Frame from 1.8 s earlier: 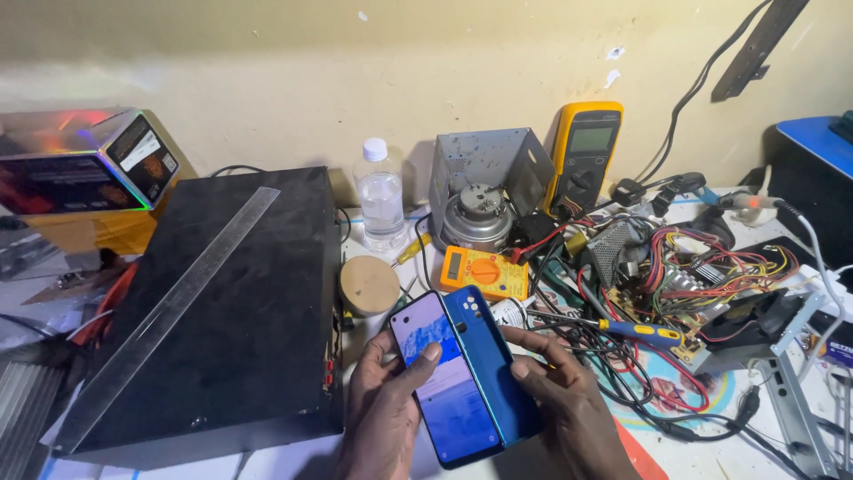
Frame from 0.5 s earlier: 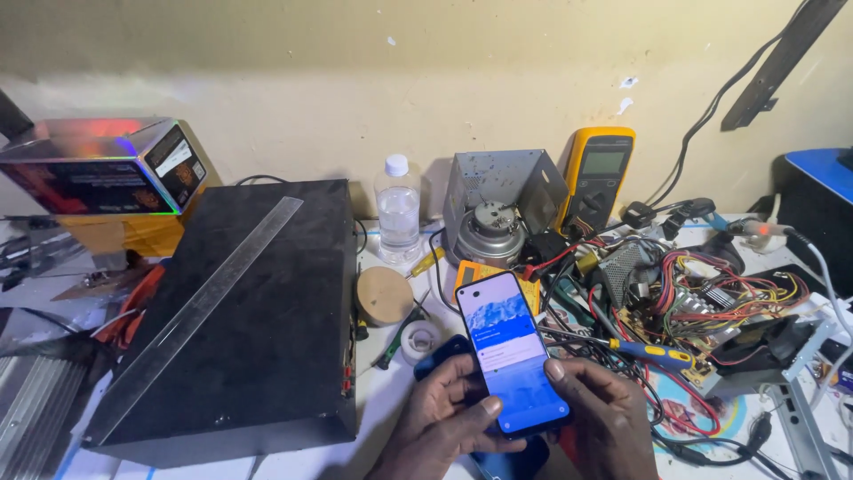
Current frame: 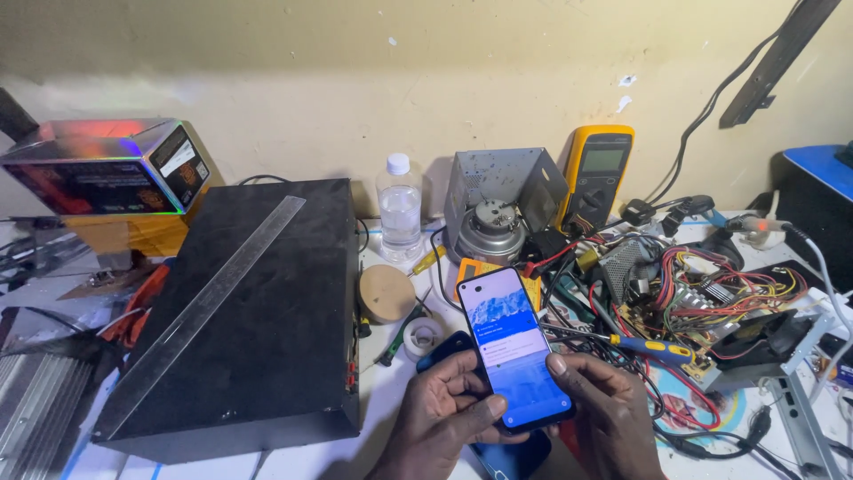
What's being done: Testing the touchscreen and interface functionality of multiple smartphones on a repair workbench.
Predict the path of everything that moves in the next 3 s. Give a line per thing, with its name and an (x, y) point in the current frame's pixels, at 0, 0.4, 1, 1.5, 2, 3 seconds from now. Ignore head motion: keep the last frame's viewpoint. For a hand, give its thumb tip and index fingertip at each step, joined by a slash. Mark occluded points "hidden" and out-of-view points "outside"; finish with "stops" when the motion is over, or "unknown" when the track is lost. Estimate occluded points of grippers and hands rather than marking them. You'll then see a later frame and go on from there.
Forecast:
smartphone: (514, 349) (511, 351) (511, 358) (502, 375) (492, 389) (492, 386)
left hand: (506, 402)/(501, 356) (492, 381)/(506, 361) (490, 382)/(508, 371) (463, 361)/(472, 357) (430, 338)/(439, 318) (443, 344)/(435, 335)
right hand: (554, 363)/(540, 375) (552, 367)/(537, 375) (546, 368)/(535, 374) (534, 378)/(529, 384) (522, 389)/(524, 398) (537, 400)/(546, 417)

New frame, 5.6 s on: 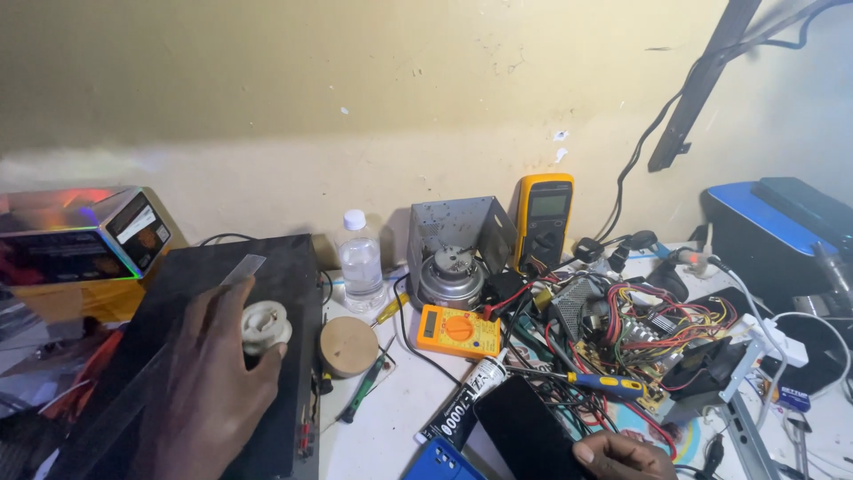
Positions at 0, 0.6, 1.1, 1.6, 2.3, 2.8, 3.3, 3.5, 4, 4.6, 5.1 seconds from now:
smartphone: (530, 437) (559, 427) (556, 422) (560, 427) (555, 433) (557, 426) (506, 422) (483, 420) (457, 409) (461, 411) (473, 419)
blue phone case: (445, 468) (445, 468) (445, 468) (445, 468) (467, 453) (451, 426) stops
black and white glue tube: (460, 408) (484, 382) (442, 344) (445, 303) (421, 305) stops
left hand: (273, 353)/(253, 270) (496, 432)/(475, 365) (440, 375)/(433, 326) (440, 322)/(437, 272) (432, 387)/(439, 365) (449, 352)/(443, 358) (420, 392)/(410, 403) (452, 393)/(427, 361) (469, 386)/(464, 375) (482, 416)/(486, 380) (501, 444)/(478, 378)
right hand: (576, 451)/(578, 457) (598, 433)/(591, 429) (596, 430)/(589, 429) stops

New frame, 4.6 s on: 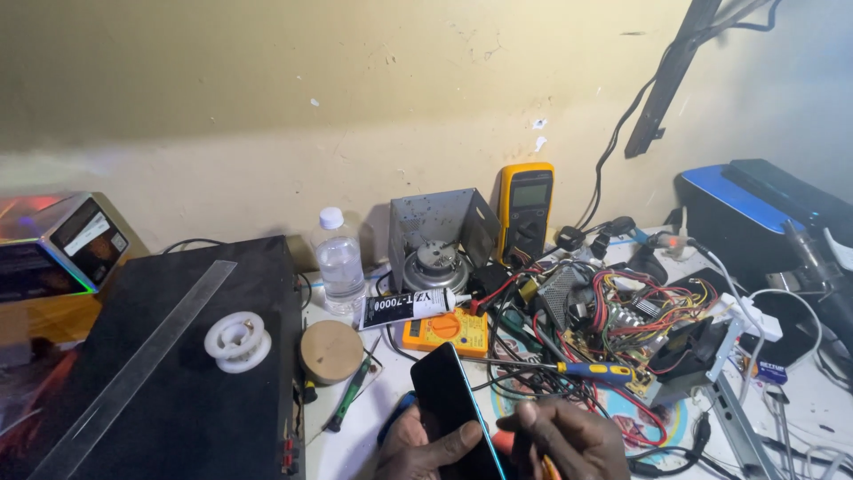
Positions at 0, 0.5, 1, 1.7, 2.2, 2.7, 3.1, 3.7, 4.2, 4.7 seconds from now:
smartphone: (454, 417) (468, 424) (479, 434) (454, 436) (457, 430) (456, 425) (465, 441) (465, 452) (473, 469) (478, 478)
left hand: (477, 422)/(478, 382) (498, 449)/(470, 380) (467, 405)/(472, 393) (474, 425)/(441, 381) (475, 414)/(431, 363) (479, 428)/(436, 368) (480, 429)/(443, 365) (486, 441)/(445, 360) (500, 458)/(456, 370) (447, 402)/(467, 421)
right hand: (516, 408)/(511, 438) (502, 394)/(485, 359) (488, 373)/(499, 397) (565, 466)/(559, 456) (599, 479)/(592, 472) (552, 408)/(541, 402) (509, 375)/(499, 381) (492, 428)/(471, 370) (495, 396)/(497, 402) (500, 397)/(504, 406)

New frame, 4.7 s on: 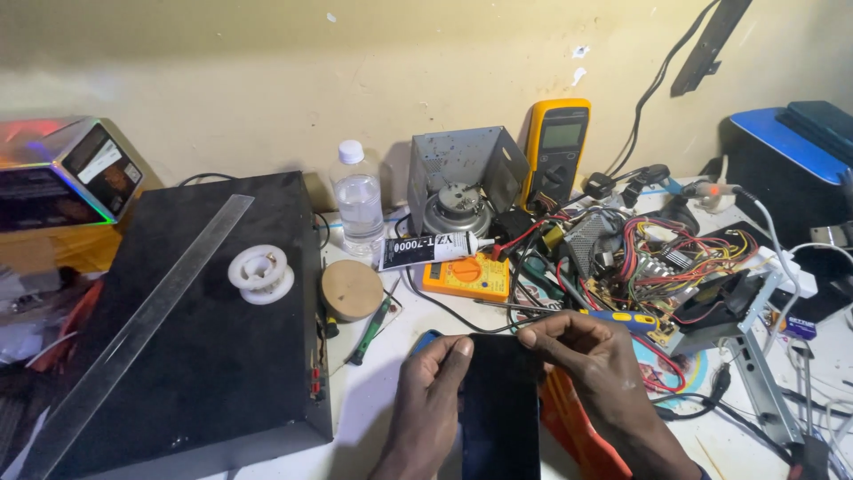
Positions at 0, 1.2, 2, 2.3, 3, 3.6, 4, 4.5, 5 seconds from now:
smartphone: (498, 409) (517, 403) (516, 414) (527, 404) (551, 389) (533, 398) (536, 399) (526, 394) (493, 378)
left hand: (469, 338)/(489, 357) (469, 344)/(489, 331) (467, 339)/(475, 346) (429, 314)/(439, 355) (525, 429)/(521, 391) (494, 359)/(481, 395) (458, 336)/(465, 354) (524, 396)/(529, 353) (509, 378)/(500, 345)
right hand: (523, 336)/(526, 345) (539, 329)/(539, 336) (531, 340)/(535, 344) (545, 332)/(544, 337) (580, 309)/(579, 314) (552, 323)/(553, 331) (555, 323)/(550, 329) (556, 314)/(558, 322) (542, 344)/(520, 299)

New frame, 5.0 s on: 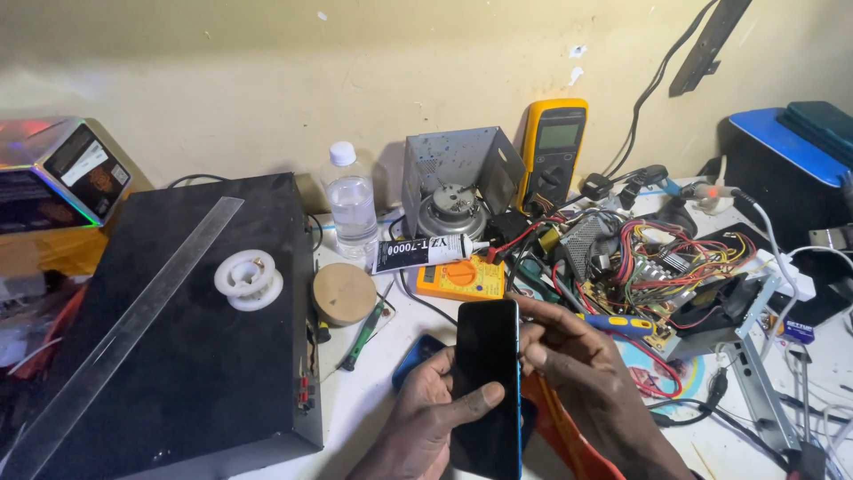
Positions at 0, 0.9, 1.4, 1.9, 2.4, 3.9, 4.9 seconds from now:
smartphone: (485, 387) (452, 360) (457, 363) (466, 369) (474, 376) (476, 404) (480, 404)
left hand: (500, 387)/(493, 352) (470, 368)/(457, 330) (477, 370)/(465, 327) (486, 375)/(473, 335) (494, 384)/(483, 341) (498, 363)/(501, 356) (500, 360)/(502, 349)
right hand: (535, 352)/(513, 306) (514, 376)/(494, 336) (489, 375)/(494, 369) (493, 358)/(513, 380) (510, 337)/(516, 367) (560, 319)/(542, 305) (513, 343)/(494, 328)

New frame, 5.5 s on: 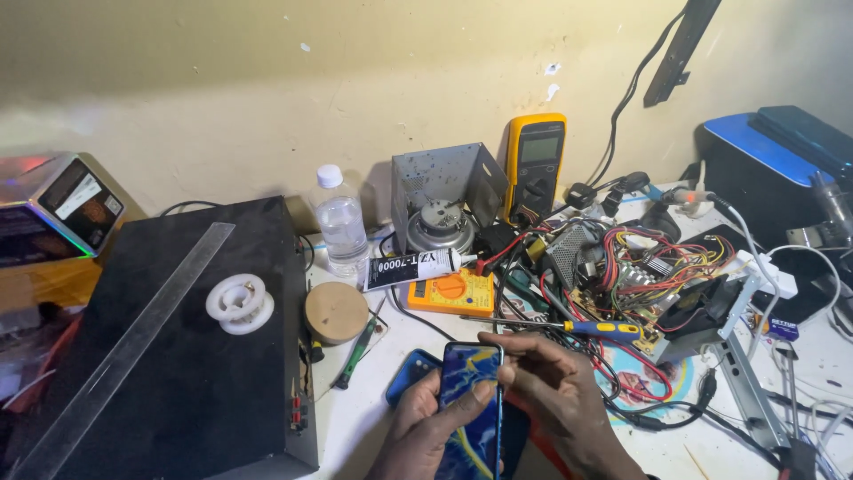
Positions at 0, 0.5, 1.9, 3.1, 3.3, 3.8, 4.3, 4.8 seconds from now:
smartphone: (469, 416) (487, 423) (481, 415) (503, 406) (503, 403) (504, 405) stops
left hand: (486, 377)/(492, 360) (506, 394)/(512, 373) (489, 381)/(492, 362) (500, 399)/(517, 371) (497, 398)/(511, 360) (521, 439)/(495, 366) (518, 436)/(497, 369) (511, 416)/(522, 374)
right hand: (498, 376)/(484, 341) (518, 338)/(502, 344) (510, 347)/(492, 330) (520, 332)/(534, 361) (519, 338)/(511, 343) (497, 361)/(484, 348) (496, 366)/(484, 349) (568, 315)/(554, 301)

